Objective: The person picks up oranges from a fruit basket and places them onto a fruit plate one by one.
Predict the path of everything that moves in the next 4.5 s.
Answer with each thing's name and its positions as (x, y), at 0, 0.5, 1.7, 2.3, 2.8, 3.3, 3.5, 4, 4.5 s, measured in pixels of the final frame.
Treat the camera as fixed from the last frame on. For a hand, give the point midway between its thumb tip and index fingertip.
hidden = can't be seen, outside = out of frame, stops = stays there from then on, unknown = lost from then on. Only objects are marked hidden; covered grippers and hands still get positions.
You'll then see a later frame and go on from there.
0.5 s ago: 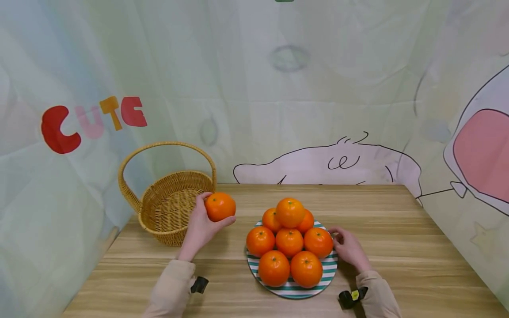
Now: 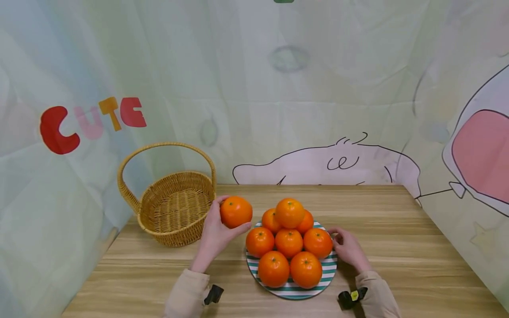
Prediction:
orange: (236, 212) (254, 217) (284, 238) (288, 242) (289, 243) stops
left hand: (231, 209) (250, 215) (280, 233) (283, 237) (283, 239) stops

